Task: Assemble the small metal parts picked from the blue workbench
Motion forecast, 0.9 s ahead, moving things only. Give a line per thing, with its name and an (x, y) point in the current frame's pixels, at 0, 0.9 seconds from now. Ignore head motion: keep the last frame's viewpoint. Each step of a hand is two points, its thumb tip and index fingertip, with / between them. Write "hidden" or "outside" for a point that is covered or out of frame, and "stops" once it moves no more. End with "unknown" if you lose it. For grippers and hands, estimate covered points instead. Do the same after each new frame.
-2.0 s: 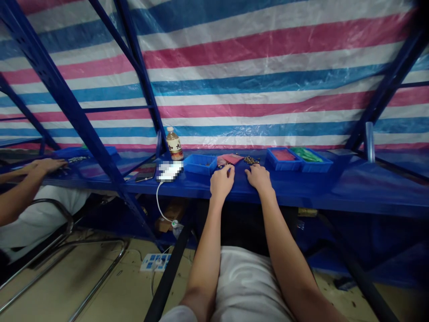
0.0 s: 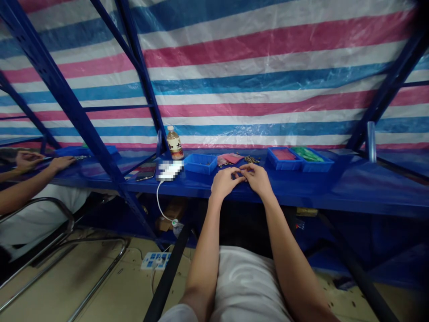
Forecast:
small dark metal part: (237, 174) (206, 166)
small brass metal part: (241, 172) (206, 165)
left hand: (244, 179)/(242, 173) (211, 163)/(210, 161)

